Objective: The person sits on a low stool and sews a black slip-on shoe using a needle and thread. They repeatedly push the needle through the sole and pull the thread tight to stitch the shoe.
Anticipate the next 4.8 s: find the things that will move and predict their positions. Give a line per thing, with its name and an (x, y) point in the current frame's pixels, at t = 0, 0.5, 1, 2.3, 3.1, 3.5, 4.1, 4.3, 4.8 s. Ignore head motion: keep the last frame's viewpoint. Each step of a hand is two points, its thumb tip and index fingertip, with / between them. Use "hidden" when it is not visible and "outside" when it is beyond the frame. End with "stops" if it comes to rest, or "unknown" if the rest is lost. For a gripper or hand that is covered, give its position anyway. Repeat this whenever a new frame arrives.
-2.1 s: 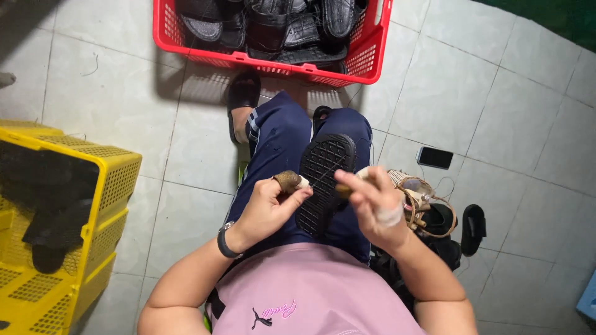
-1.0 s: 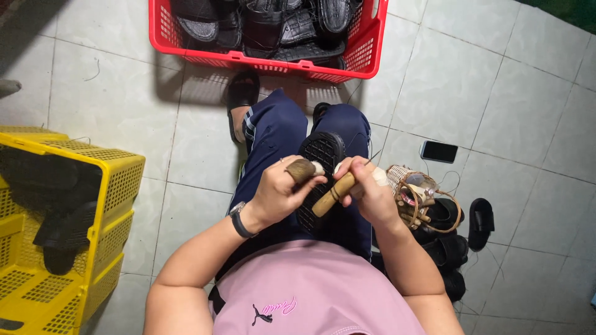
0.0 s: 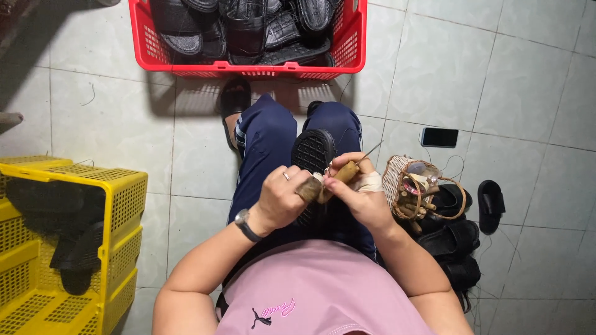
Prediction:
black slide sandal: (312, 167) (319, 187) (312, 130) (310, 129) (308, 135) (314, 126) (301, 201) (301, 191) (306, 191)
wooden-handled sewing awl: (346, 173) (356, 176) (343, 120) (340, 159) (355, 186) (492, 224) (340, 192) (334, 199) (340, 205)
black sewing thread: hidden hidden hidden (318, 130) (325, 145) (364, 178) hidden hidden hidden
left hand: (315, 182)/(310, 189) (342, 144)/(330, 125) (327, 87)/(311, 82) (304, 78)/(293, 90) (303, 81)/(293, 93) (286, 76)/(280, 76) (280, 175)/(283, 176) (283, 123)/(304, 121) (279, 111)/(315, 113)
right hand: (327, 184)/(337, 163) (346, 178)/(341, 161) (326, 112)/(325, 110) (324, 159)/(320, 154) (338, 181)/(335, 176) (508, 214)/(509, 215) (315, 215)/(308, 166) (303, 209)/(308, 178) (313, 197)/(310, 192)

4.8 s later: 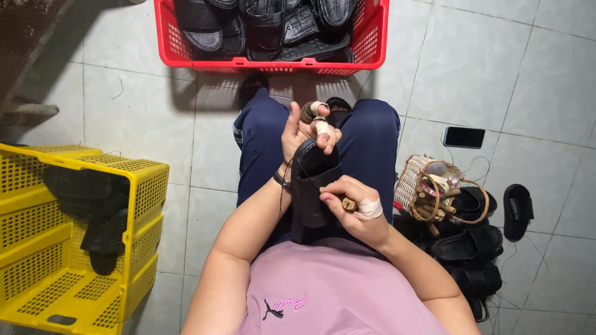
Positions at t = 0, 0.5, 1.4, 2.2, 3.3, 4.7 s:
black slide sandal: (314, 189) (315, 186) (329, 192) (301, 185) (353, 193) (358, 193)
wooden-handled sewing awl: (349, 204) (354, 188) (406, 189) (589, 202) (403, 178) (405, 175)
black sewing thread: hidden hidden (354, 189) hidden hidden (311, 130)
left hand: (292, 107)/(328, 110) (309, 114)/(337, 112) (351, 198)/(351, 160) (304, 159)/(300, 127) (368, 179)/(369, 162) (360, 166)/(370, 159)
right hand: (323, 195)/(319, 189) (327, 181)/(326, 171) (390, 188)/(382, 195) (558, 189)/(564, 186) (372, 179)/(374, 161) (377, 176)/(382, 153)

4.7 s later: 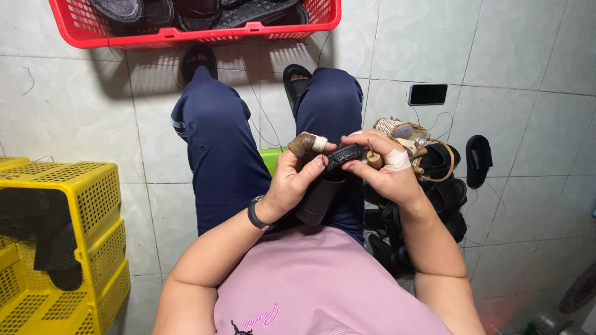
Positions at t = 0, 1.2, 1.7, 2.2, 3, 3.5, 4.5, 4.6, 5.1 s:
black slide sandal: (326, 184) (331, 198) (337, 204) (335, 204) (335, 202) (325, 180) (313, 168) (314, 165) (319, 158)
wooden-handled sewing awl: (373, 159) (395, 196) (407, 210) (405, 211) (404, 205) (381, 179) (347, 174) (356, 173) (384, 205)
black sewing thread: (265, 116) (265, 116) (265, 116) (265, 116) (265, 116) hidden hidden (329, 169) (341, 180)
left hand: (324, 156)/(334, 145) (355, 159)/(357, 143) (364, 195)/(356, 191) (359, 183)/(352, 181) (352, 185)/(345, 177) (322, 156)/(330, 147) (328, 187)/(315, 135) (332, 182)/(318, 126) (336, 157)/(332, 120)
right hand: (344, 164)/(347, 137) (368, 195)/(367, 188) (381, 208)/(382, 199) (378, 210)/(378, 201) (375, 204)/(377, 194) (353, 168)/(361, 157) (327, 171)/(329, 169) (332, 168)/(334, 165) (355, 211)/(349, 204)

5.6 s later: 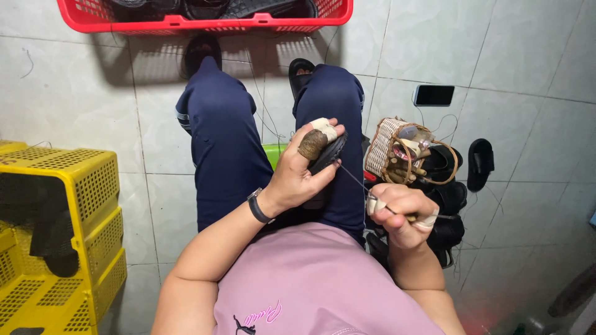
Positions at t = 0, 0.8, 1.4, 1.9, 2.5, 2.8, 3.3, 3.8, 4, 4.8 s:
black slide sandal: (326, 158) (333, 163) (335, 165) (337, 163) (336, 165) (335, 164) (336, 165) (335, 165) (335, 165) (310, 218)
wooden-handled sewing awl: (402, 215) (372, 183) (379, 170) (378, 198) (383, 190) (389, 188) (386, 188) (379, 188) (377, 190) (411, 195)
black sewing thread: (354, 179) (345, 165) (352, 167) (352, 168) (352, 170) (356, 168) (355, 169) (352, 171) (350, 173) (336, 181)
left hand: (341, 161)/(342, 129) (348, 167)/(347, 132) (352, 170)/(352, 134) (351, 171)/(351, 133) (350, 171)/(351, 132) (348, 170)/(351, 133) (349, 172)/(352, 133) (349, 172)/(352, 134) (348, 172)/(352, 134) (351, 175)/(363, 177)
right hand: (394, 222)/(379, 216) (344, 169)/(349, 156) (358, 164)/(356, 160) (353, 195)/(354, 177) (363, 178)/(355, 170) (367, 177)/(360, 171) (368, 175)/(360, 169) (362, 178)/(354, 173) (360, 180)/(353, 175) (396, 200)/(394, 181)

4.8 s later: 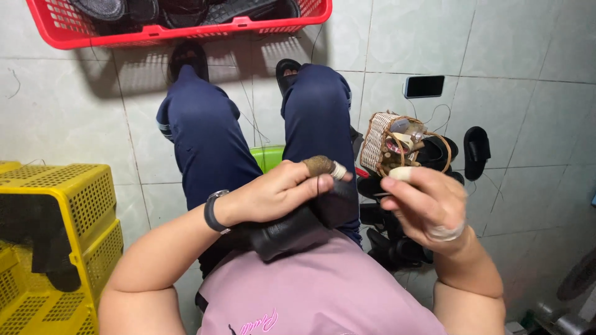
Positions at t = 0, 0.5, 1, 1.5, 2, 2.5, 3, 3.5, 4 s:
wooden-handled sewing awl: (396, 194) (368, 200) (370, 202) (373, 201) (369, 200) stops
black sewing thread: (319, 184) (315, 189) (318, 191) (319, 192) (319, 192) (319, 194) (318, 206) (250, 216) (250, 218)
left hand: (332, 178)/(346, 178) (328, 175)/(329, 195) (331, 173)/(328, 199) (334, 172)/(324, 201) (334, 173)/(324, 202) (334, 179)/(328, 202) (327, 204)/(339, 197) (306, 167)/(336, 190) (324, 208)/(339, 189)
right hand: (381, 199)/(377, 180) (365, 208)/(348, 194) (367, 211)/(349, 197) (369, 210)/(353, 200) (366, 211)/(349, 199) (366, 217)/(349, 207) (368, 216)/(353, 206) (366, 212)/(353, 202) (363, 213)/(350, 203)

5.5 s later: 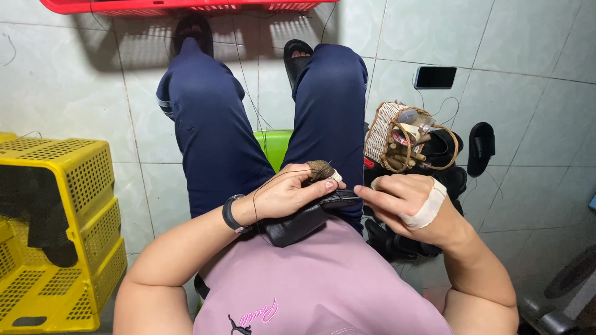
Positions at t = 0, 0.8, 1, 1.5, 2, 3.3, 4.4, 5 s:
black slide sandal: (300, 218) (300, 218) (300, 218) (298, 219) (299, 221) (287, 218) stops
wooden-handled sewing awl: (377, 193) (378, 193) (380, 191) (374, 189) (381, 194) (372, 213) (376, 209) (378, 210)
black sewing thread: (265, 188) (266, 186) (264, 186) (261, 188) (255, 196) (248, 238) (246, 234) (246, 233)
left hand: (337, 182)/(342, 185) (337, 178)/(340, 184) (337, 189)/(341, 186) (335, 202)/(342, 183) (333, 210)/(337, 202) (327, 231)/(322, 225) stops
right hand: (370, 203)/(360, 193) (371, 202)/(358, 192) (374, 201)/(363, 192) (367, 198)/(356, 191) (373, 204)/(361, 195) (367, 226)/(355, 213) (367, 216)/(358, 206) (367, 217)/(357, 206)

